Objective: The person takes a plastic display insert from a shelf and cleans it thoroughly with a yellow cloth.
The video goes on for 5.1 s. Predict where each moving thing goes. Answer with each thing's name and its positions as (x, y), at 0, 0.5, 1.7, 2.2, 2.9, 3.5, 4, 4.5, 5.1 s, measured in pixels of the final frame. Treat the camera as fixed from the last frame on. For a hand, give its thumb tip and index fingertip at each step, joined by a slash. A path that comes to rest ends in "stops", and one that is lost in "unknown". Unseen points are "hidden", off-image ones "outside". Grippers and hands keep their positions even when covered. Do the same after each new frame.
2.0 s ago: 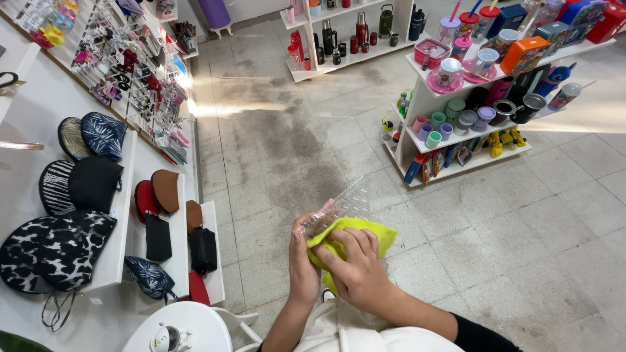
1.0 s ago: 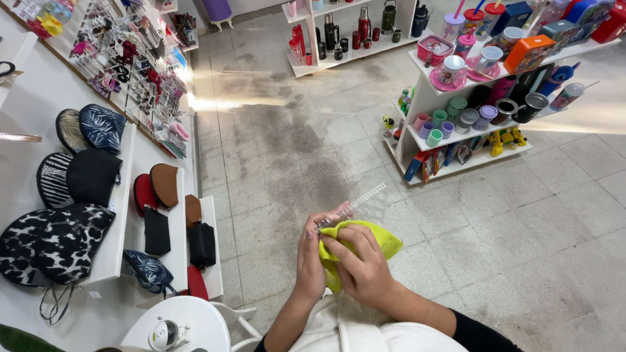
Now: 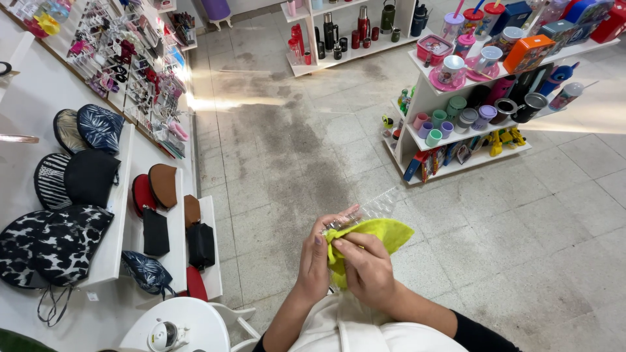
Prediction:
clear plastic display insert: (360, 221) (359, 219) (355, 210) (352, 204) (359, 209) (349, 206) (357, 214) (352, 214) (352, 212)
yellow cleaning cloth: (366, 244) (360, 241) (360, 234) (366, 222) (369, 223) (352, 235) (353, 241) (358, 235) (360, 232)
left hand: (317, 233)/(347, 220) (321, 234)/(348, 215) (330, 244)/(348, 219) (325, 244)/(343, 216) (331, 254)/(350, 221) (328, 241)/(343, 215) (325, 240)/(348, 215) (316, 242)/(337, 215) (312, 241)/(337, 214)
right hand: (347, 254)/(339, 241) (347, 255)/(341, 238) (353, 250)/(358, 232) (352, 248)/(356, 227) (355, 244)/(363, 232) (351, 247)/(353, 227) (354, 248)/(352, 231) (362, 237)/(358, 229) (356, 242)/(358, 223)

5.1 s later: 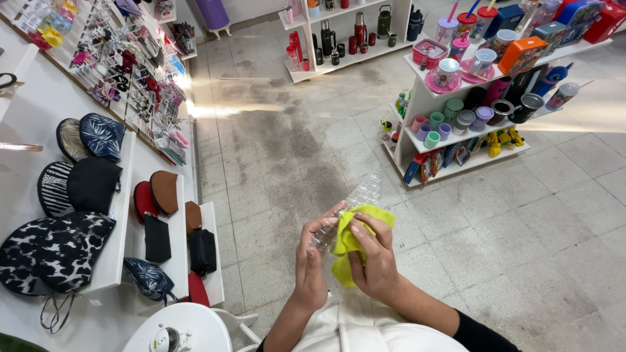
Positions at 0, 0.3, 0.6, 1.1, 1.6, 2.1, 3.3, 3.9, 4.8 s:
yellow cleaning cloth: (356, 237) (354, 238) (368, 236) (361, 238) (355, 242) (357, 245) (353, 250) (359, 244) (364, 248)
left hand: (309, 246)/(334, 219) (305, 242)/(330, 220) (315, 244)/(338, 218) (309, 249)/(334, 224) (314, 253)/(337, 224) (311, 245)/(337, 222) (332, 252)/(350, 227) (307, 249)/(333, 229) (323, 261)/(347, 234)
right hand: (353, 247)/(354, 228) (354, 246)/(354, 231) (355, 244)/(359, 222) (349, 245)/(351, 228) (350, 246)/(365, 228) (351, 248)/(368, 246) (353, 250)/(369, 233) (365, 243)/(370, 218) (362, 246)/(373, 228)

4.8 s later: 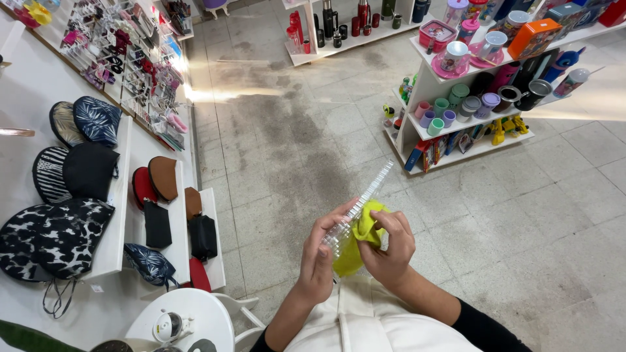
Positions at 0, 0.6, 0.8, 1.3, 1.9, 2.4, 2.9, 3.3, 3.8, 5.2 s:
clear plastic display insert: (354, 211) (358, 210) (358, 212) (357, 212) (355, 202) (335, 229) (344, 220) (330, 214) (333, 217) (345, 218)
yellow cleaning cloth: (364, 233) (367, 231) (369, 231) (369, 233) (374, 226) (370, 218) (354, 225) (363, 217) (350, 221) (351, 226)
left hand: (324, 248)/(348, 220) (329, 251)/(351, 223) (325, 250)/(350, 221) (321, 245)/(345, 217) (314, 224)/(337, 209) (326, 221)/(335, 204) (333, 226)/(338, 194) (305, 219)/(320, 185) (317, 220)/(325, 187) (321, 223)/(325, 188)
right hand: (362, 231)/(374, 213) (364, 224)/(386, 208) (366, 229)/(385, 219) (351, 229)/(381, 222) (355, 231)/(377, 217) (341, 250)/(337, 239) (351, 237)/(350, 224) (333, 264)/(325, 234) (335, 262)/(326, 227) (337, 253)/(333, 234)

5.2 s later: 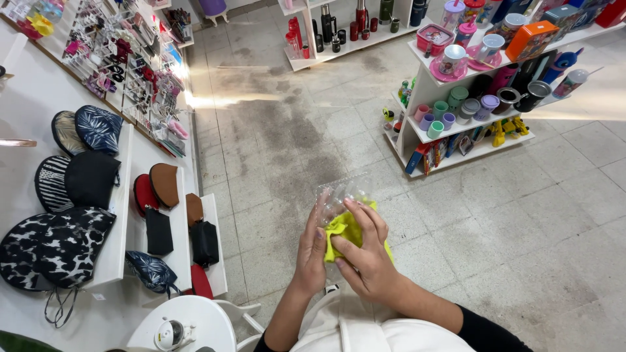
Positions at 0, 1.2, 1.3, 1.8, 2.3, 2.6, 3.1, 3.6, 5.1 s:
clear plastic display insert: (344, 223) (342, 228) (337, 224) (329, 215) (345, 220) (340, 218) (340, 217) (339, 212) (350, 228)
yellow cleaning cloth: (350, 232) (353, 221) (352, 222) (348, 225) (347, 217) (353, 217) (350, 219) (339, 214) (352, 231)
left hand: (320, 228)/(324, 193) (322, 230)/(330, 198) (314, 227)/(322, 196) (312, 225)/(311, 191) (329, 240)/(325, 209) (323, 243)/(318, 207) (338, 246)/(326, 202) (344, 254)/(339, 206) (316, 242)/(348, 230)
right hand: (336, 258)/(332, 240) (345, 238)/(345, 225) (341, 240)/(340, 223) (351, 240)/(343, 224) (345, 244)/(340, 222) (335, 251)/(330, 220) (335, 255)/(334, 224) (340, 255)/(336, 234) (347, 246)/(370, 230)

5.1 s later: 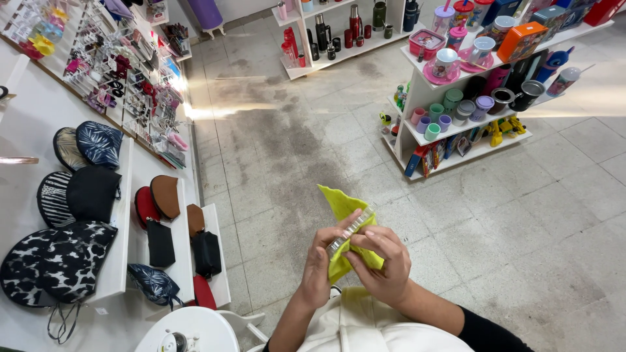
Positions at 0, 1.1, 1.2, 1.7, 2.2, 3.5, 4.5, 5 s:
clear plastic display insert: (350, 233) (354, 221) (354, 221) (346, 225) (327, 220) (335, 226) stops
left hand: (316, 247)/(347, 235) (334, 249)/(354, 230) (333, 249)/(353, 228) (325, 248)/(342, 230) (302, 243)/(313, 218) (310, 241)/(323, 221) (321, 244)/(331, 225) (321, 243)/(329, 221)
right hand: (347, 252)/(369, 235) (351, 246)/(367, 228) (351, 246)/(371, 225) (349, 254)/(355, 236) (329, 271)/(325, 252) (337, 263)/(333, 254) (341, 256)/(343, 237) (342, 258)/(338, 235)

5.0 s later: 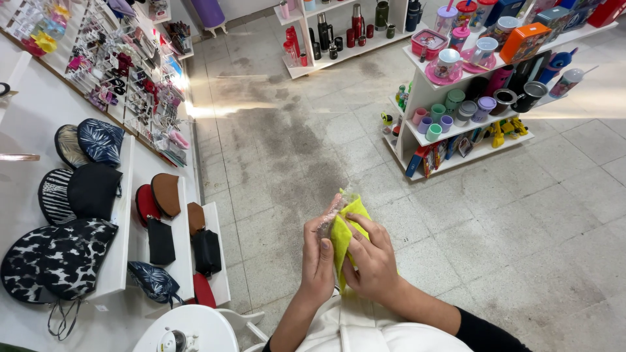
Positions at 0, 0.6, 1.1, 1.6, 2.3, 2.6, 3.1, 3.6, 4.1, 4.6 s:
yellow cleaning cloth: (348, 235) (348, 240) (350, 233) (350, 232) (350, 228) (348, 226) (345, 231) (344, 230) (343, 215) (374, 220)
left hand: (325, 237)/(333, 215) (328, 239)/(338, 217) (333, 235)/(343, 216) (341, 235)/(350, 212) (334, 237)/(340, 208) (337, 240)/(337, 209) (338, 244)/(335, 212) (347, 250)/(333, 214) (352, 267)/(349, 230) (330, 243)/(330, 210)
right hand: (345, 252)/(342, 229) (344, 248)/(346, 234) (349, 250)/(343, 231) (350, 247)/(342, 229) (347, 248)/(345, 229) (344, 252)/(342, 233) (339, 255)/(337, 237) (342, 259)/(340, 240) (337, 258)/(341, 232) (338, 261)/(339, 259)

